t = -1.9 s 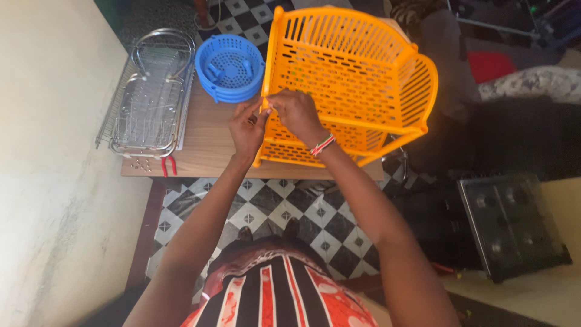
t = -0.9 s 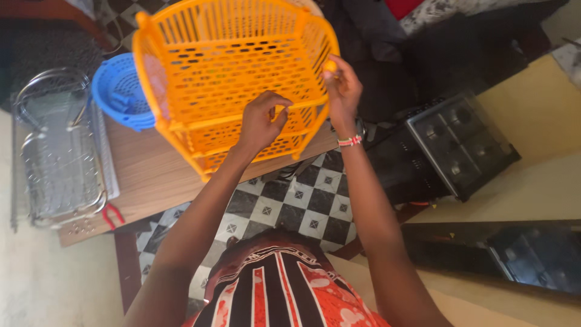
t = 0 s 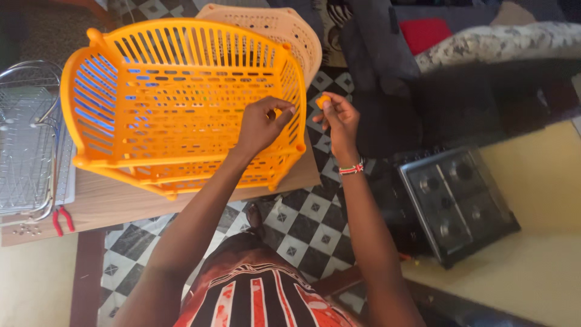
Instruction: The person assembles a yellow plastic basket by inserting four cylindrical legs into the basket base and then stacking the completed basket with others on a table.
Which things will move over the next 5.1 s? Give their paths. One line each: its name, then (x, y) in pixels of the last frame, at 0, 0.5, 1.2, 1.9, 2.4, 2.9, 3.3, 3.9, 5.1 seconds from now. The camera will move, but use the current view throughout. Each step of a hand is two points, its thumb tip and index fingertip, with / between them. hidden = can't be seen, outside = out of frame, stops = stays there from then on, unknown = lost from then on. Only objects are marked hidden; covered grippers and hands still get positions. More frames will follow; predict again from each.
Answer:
orange-yellow tiered plastic basket rack: (189, 107) (189, 107) (189, 107) (189, 107) (189, 107) (212, 117) (203, 114) (203, 108) (174, 119)
small orange plastic cap: (323, 101) (305, 38) (288, 43) (288, 50) (299, 44) (299, 44) (299, 44) (299, 44) hidden
small orange plastic cap: (276, 113) (270, 76) hidden hidden hidden (308, 147) (311, 147) (311, 146) hidden
left hand: (292, 111)/(289, 107) (285, 71)/(282, 68) (302, 72)/(294, 76) (291, 90)/(284, 71) (292, 131)/(260, 134) (295, 155)/(284, 163) (291, 152)/(278, 156) (296, 154)/(290, 157) (276, 157)/(271, 162)
right hand: (325, 101)/(323, 94) (308, 40)/(305, 32) (289, 47)/(280, 38) (283, 49)/(280, 44) (318, 132)/(313, 127) (306, 145)/(303, 145) (309, 144)/(306, 147) (314, 143)/(307, 144) (305, 189)/(265, 194)

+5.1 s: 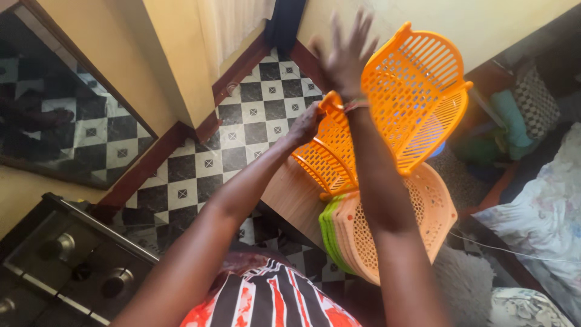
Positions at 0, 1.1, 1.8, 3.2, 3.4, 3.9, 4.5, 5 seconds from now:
orange-yellow tiered plastic basket rack: (386, 118) (378, 118) (352, 113) outside outside outside outside (147, 316)
left hand: (323, 114)/(324, 104) (342, 94)/(344, 102) (307, 113)/(314, 104) outside outside outside outside outside
right hand: (313, 43)/(338, 17) (347, 145)/(346, 144) (339, 136)/(351, 132) (199, 233)/(162, 223) (106, 246)/(72, 245) outside outside (33, 233)/(0, 238)

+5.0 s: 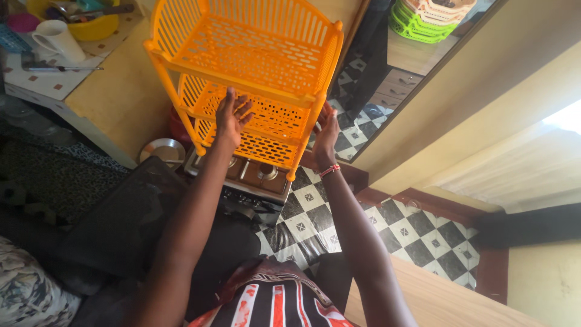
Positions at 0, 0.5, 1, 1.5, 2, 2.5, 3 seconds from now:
left hand: (230, 93)/(235, 94) (302, 148)/(302, 151) (405, 197)/(407, 197) outside outside outside outside
right hand: (336, 112)/(324, 102) (353, 145)/(346, 139) (453, 225)/(446, 211) outside outside outside outside

